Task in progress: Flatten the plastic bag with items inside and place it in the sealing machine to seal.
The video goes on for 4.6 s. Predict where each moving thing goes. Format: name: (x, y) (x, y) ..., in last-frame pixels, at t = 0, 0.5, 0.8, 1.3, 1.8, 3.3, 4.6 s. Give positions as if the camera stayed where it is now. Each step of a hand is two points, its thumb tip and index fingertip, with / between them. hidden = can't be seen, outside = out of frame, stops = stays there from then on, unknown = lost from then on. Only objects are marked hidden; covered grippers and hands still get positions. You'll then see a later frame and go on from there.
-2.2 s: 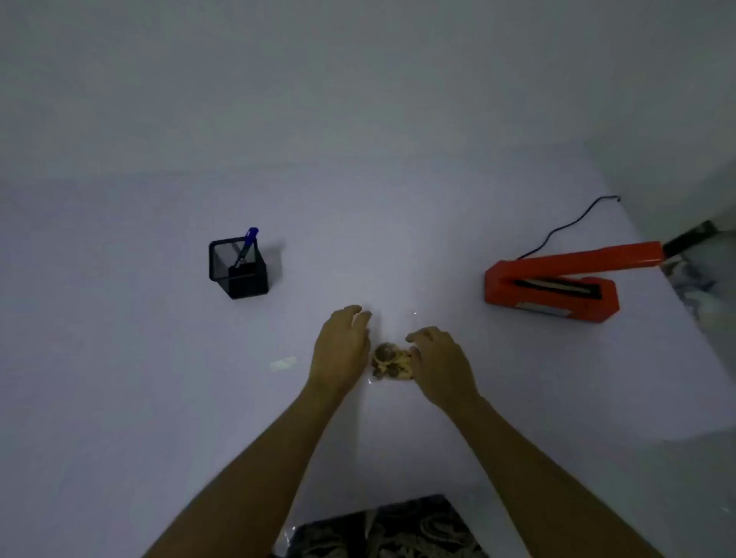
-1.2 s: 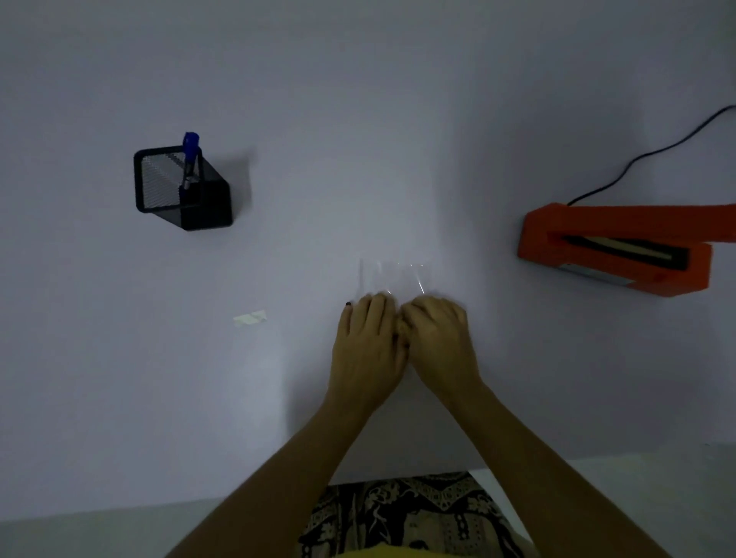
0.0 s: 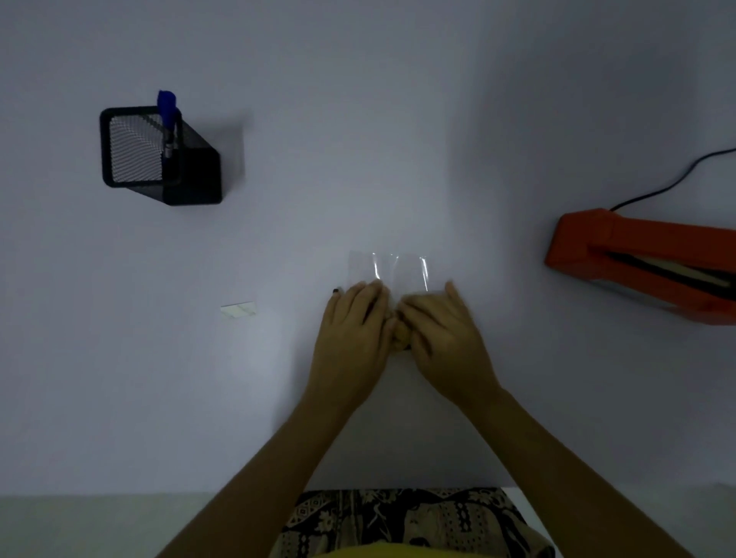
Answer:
clear plastic bag of cookies: (396, 304) (384, 310) (381, 309) (385, 309) (377, 313) (391, 309) (393, 302)
left hand: (385, 317)/(380, 294) (377, 326)/(366, 294) (356, 324)/(345, 290) (359, 314)/(367, 279) (352, 313)/(358, 279) (373, 272)/(344, 287) (352, 277)/(363, 287)
right hand: (415, 313)/(408, 305) (405, 320)/(397, 297) (411, 319)/(399, 294) (411, 317)/(400, 293) (385, 301)/(384, 264) (407, 282)/(440, 282) (429, 266)/(453, 235)

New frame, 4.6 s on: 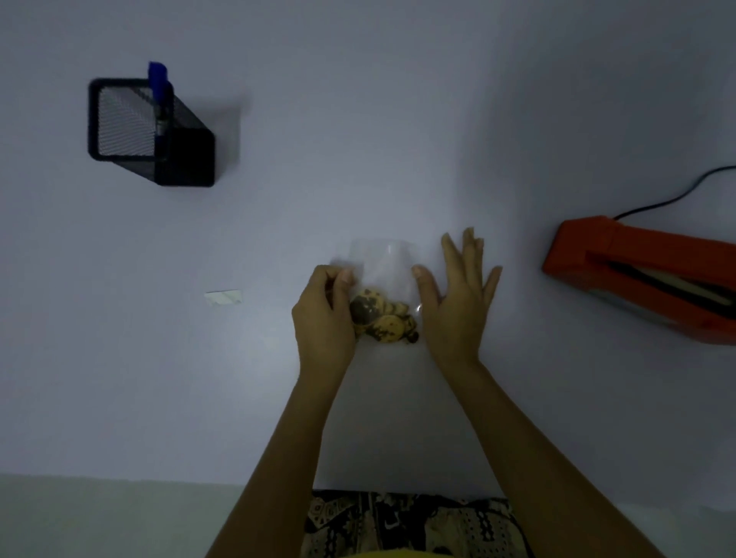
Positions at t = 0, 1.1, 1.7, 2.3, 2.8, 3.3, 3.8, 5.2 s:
clear plastic bag of cookies: (383, 299) (694, 384) (683, 351) (666, 346) (677, 343) (679, 347) (677, 348) (652, 343)
orange heat sealer: (646, 276) (646, 276) (646, 276) (646, 276) (646, 276) (646, 276) (634, 273) (588, 265)
left hand: (342, 270)/(353, 282) (679, 341)/(677, 359) (688, 308)/(653, 323) (670, 301)/(649, 324) (676, 298)/(662, 321) (668, 298)/(650, 319) (660, 299)/(643, 322) (644, 317)/(630, 320)
right hand: (422, 264)/(449, 235) outside/(722, 372) (721, 327)/(715, 336) (710, 316)/(688, 323) (732, 311)/(696, 333) outside outside outside

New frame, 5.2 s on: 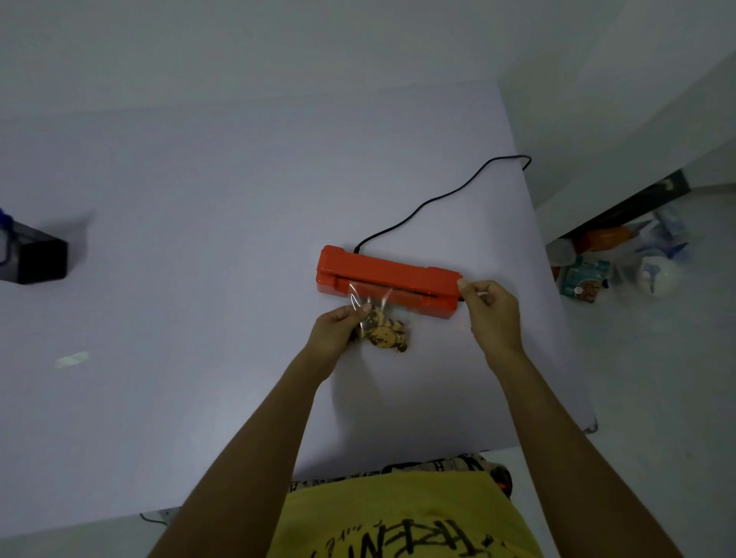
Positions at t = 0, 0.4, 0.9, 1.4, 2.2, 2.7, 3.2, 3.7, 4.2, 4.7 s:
clear plastic bag of cookies: (382, 323) (381, 322) (382, 321) (381, 321) (379, 315) (380, 316) (385, 316) (376, 309) (356, 315) (257, 344)
orange heat sealer: (389, 282) (388, 282) (389, 281) (389, 282) (390, 275) (377, 276) (378, 275) (376, 274) stops
left hand: (370, 306)/(376, 312) (368, 319)/(373, 315) (368, 320)/(372, 316) (369, 315)/(365, 313) (336, 271)/(333, 245) (331, 282)/(329, 253) (331, 283)/(323, 253) (334, 281)/(325, 253) (316, 318)/(326, 301) (223, 337)/(232, 334)
right hand: (463, 279)/(461, 296) (463, 278)/(464, 296) (463, 279)/(463, 296) (463, 279)/(463, 298) (439, 305)/(422, 324) (405, 312)/(403, 319) (410, 300)/(402, 301) (396, 291)/(384, 288) (378, 309)/(369, 311) (280, 331)/(276, 335)

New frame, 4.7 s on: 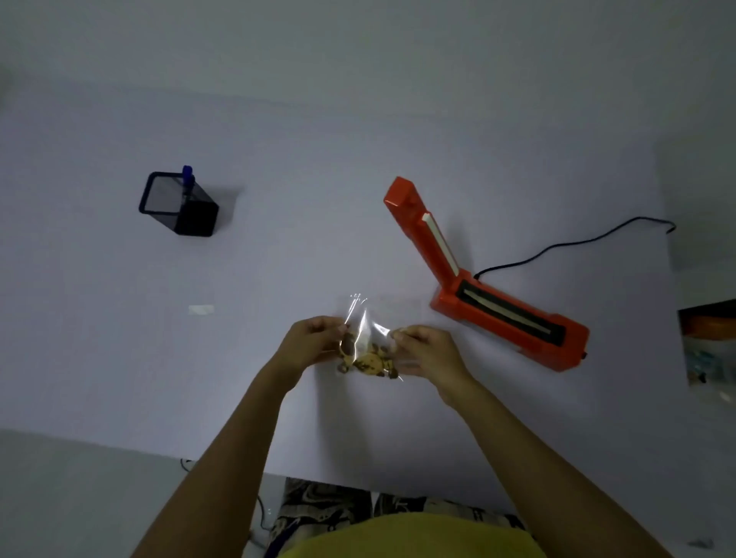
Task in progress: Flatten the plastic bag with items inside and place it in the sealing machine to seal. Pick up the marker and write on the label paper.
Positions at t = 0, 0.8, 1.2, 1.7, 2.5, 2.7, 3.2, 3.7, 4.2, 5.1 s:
clear plastic bag of cookies: (373, 343) (337, 332) (313, 341) stops
blue marker: (187, 183) (187, 183) (187, 183) (187, 183) (116, 150) (122, 154) (181, 147) (215, 210) (225, 323) (219, 359)
small blue marker cap: hidden hidden hidden hidden (63, 185) (58, 194) outside (126, 271) stops
left hand: (345, 328)/(351, 327) (330, 341)/(329, 322) (265, 287)/(262, 262) (152, 236)/(134, 195) (50, 188)/(62, 175) (31, 220)/(51, 197) outside/(1, 257) (127, 264)/(118, 269) (127, 262)/(125, 259) (202, 310)/(199, 299)
right hand: (397, 337)/(391, 339) (346, 337)/(360, 326) (294, 295)/(307, 268) (178, 181)/(191, 153) (61, 122)/(82, 137) (36, 151)/(43, 179) (112, 133)/(116, 163) (165, 197)/(157, 209) (192, 310)/(196, 316) (202, 341)/(213, 312)

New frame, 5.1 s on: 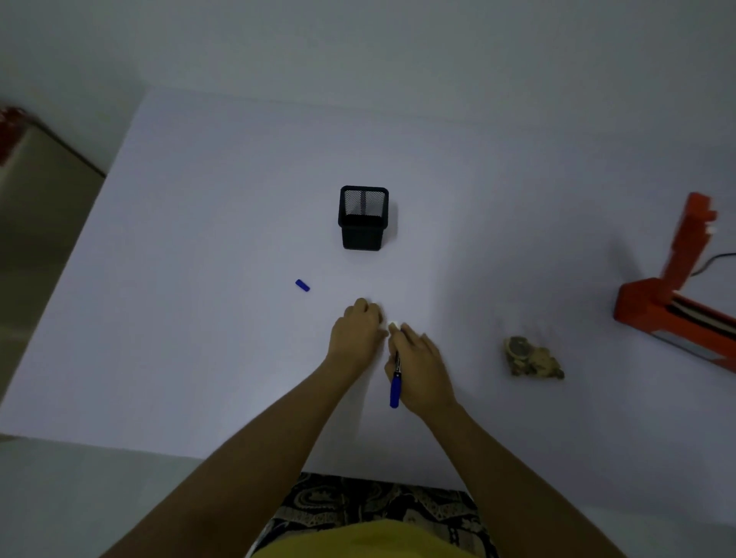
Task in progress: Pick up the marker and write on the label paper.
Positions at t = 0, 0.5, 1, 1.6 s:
blue marker: (397, 377) (396, 380) (400, 327) (390, 322)
left hand: (385, 326)/(376, 316) (388, 321)/(384, 315) (385, 316)/(392, 319) (383, 313)/(384, 313)
right hand: (390, 359)/(395, 329) (392, 362)/(394, 334) (394, 349)/(396, 334) (404, 317)/(402, 317)

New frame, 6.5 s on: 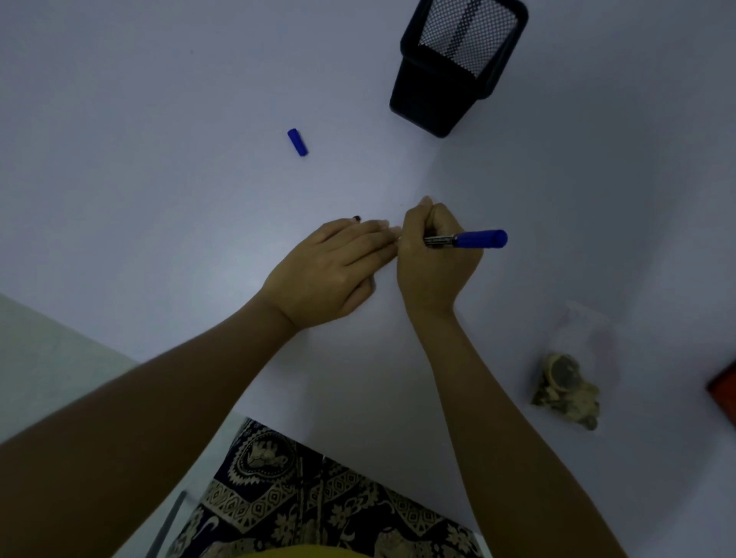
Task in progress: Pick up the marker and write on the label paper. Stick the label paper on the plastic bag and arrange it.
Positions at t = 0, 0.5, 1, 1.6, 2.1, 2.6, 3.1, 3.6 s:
blue marker: hidden hidden (483, 255) (538, 286) (552, 269) (614, 148) (620, 138) hidden
small blue marker cap: (298, 142) (298, 142) (298, 142) (298, 142) (295, 146) (331, 60) outside (465, 6)

